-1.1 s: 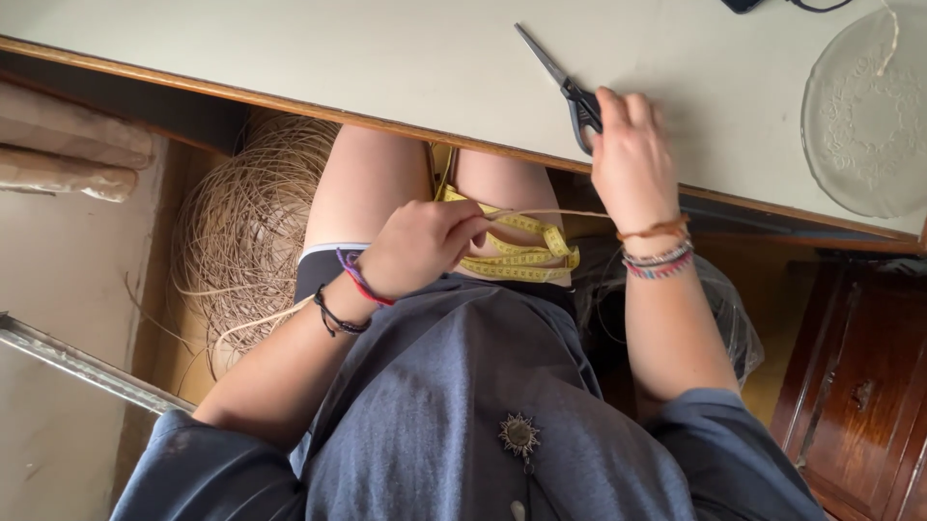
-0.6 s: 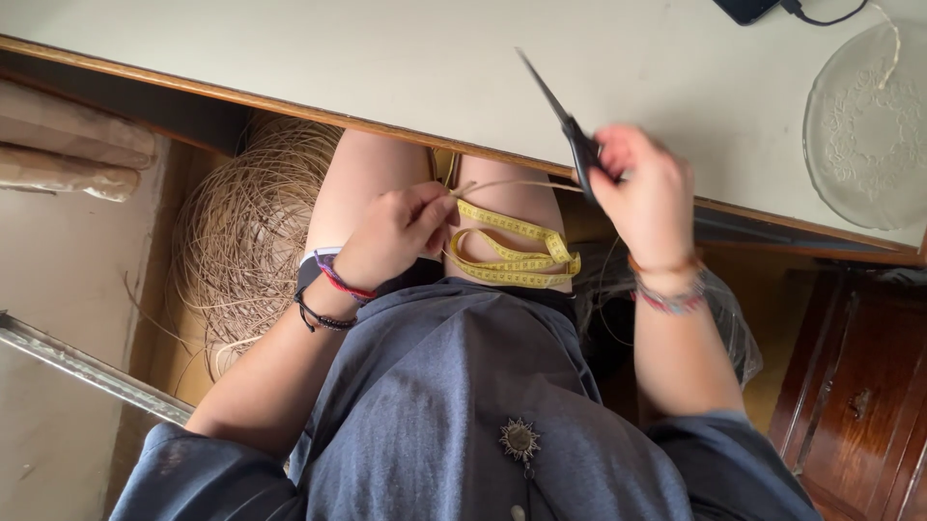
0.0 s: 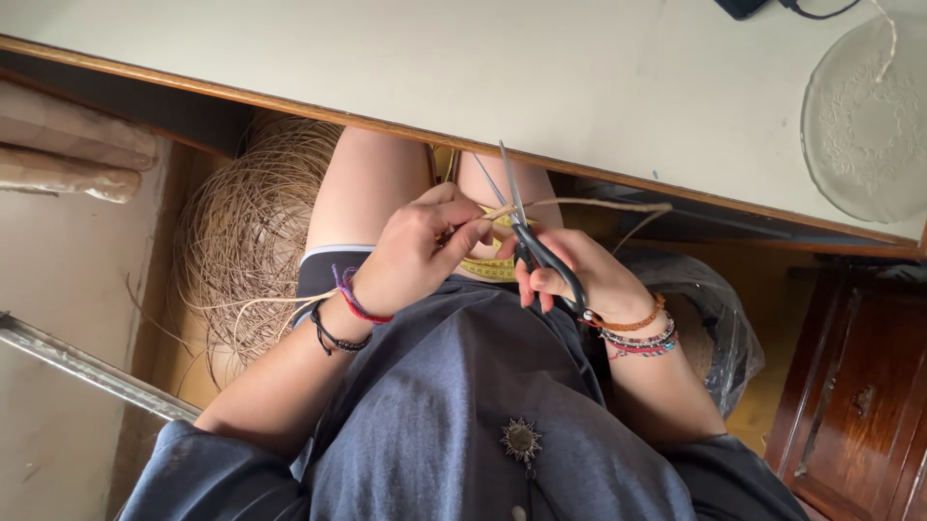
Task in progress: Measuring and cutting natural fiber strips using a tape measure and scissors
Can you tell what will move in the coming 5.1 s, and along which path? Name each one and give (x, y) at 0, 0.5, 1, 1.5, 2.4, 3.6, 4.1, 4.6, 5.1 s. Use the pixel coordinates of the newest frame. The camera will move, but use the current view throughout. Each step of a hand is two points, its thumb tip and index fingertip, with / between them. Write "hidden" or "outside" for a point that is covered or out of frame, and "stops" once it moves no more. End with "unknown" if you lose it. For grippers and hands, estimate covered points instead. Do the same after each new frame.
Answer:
black-handled scissors: (526, 236) (536, 236) (575, 136) (576, 113) stops
bunch of tan fiber strips: (490, 216) (502, 221) (499, 210) (504, 172) (531, 176) (516, 224) (520, 243) (511, 252) (494, 225)
left hand: (483, 225)/(486, 237) (500, 232)/(500, 260) (496, 220)/(500, 243) (508, 180)/(522, 197) (528, 185)/(546, 190) (391, 216)/(408, 206) (492, 242)/(508, 241) (548, 292)/(547, 254) (400, 236)/(402, 237)
right hand: (527, 278)/(509, 261) (531, 271)/(530, 275) (595, 170)/(608, 125) (547, 207)/(542, 216) (528, 205)/(505, 208) (626, 245)/(644, 271) (579, 251)/(594, 261) (580, 271)/(581, 267) (634, 253)/(617, 244)

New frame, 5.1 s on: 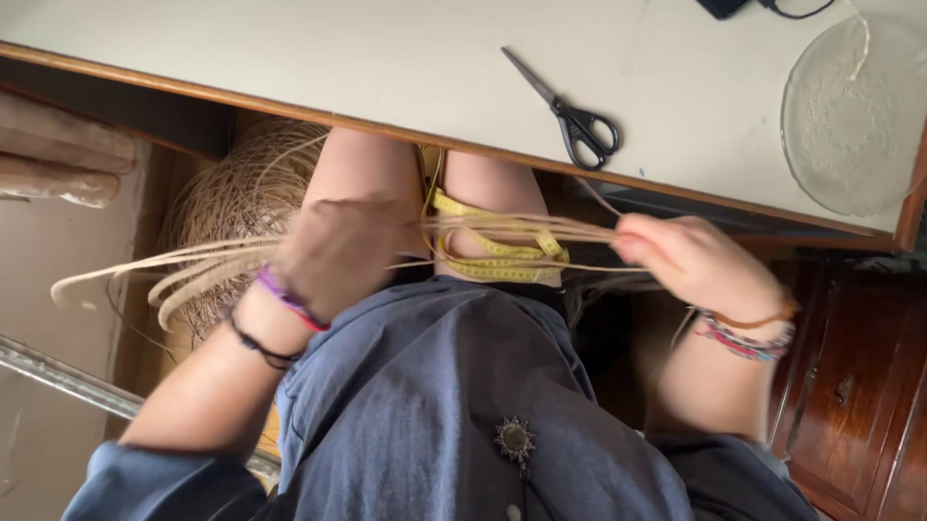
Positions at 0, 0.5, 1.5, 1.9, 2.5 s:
bunch of tan fiber strips: (485, 226) (477, 208) (487, 249) (478, 233) (426, 241)
left hand: (391, 238)/(393, 240) (356, 212)/(356, 223) (478, 256)/(470, 213) (424, 232)/(426, 241) (539, 256)/(515, 246)
right hand: (624, 251)/(607, 242) (632, 242)/(631, 256) (565, 254)/(562, 256) (604, 240)/(598, 251) (547, 244)/(558, 247)

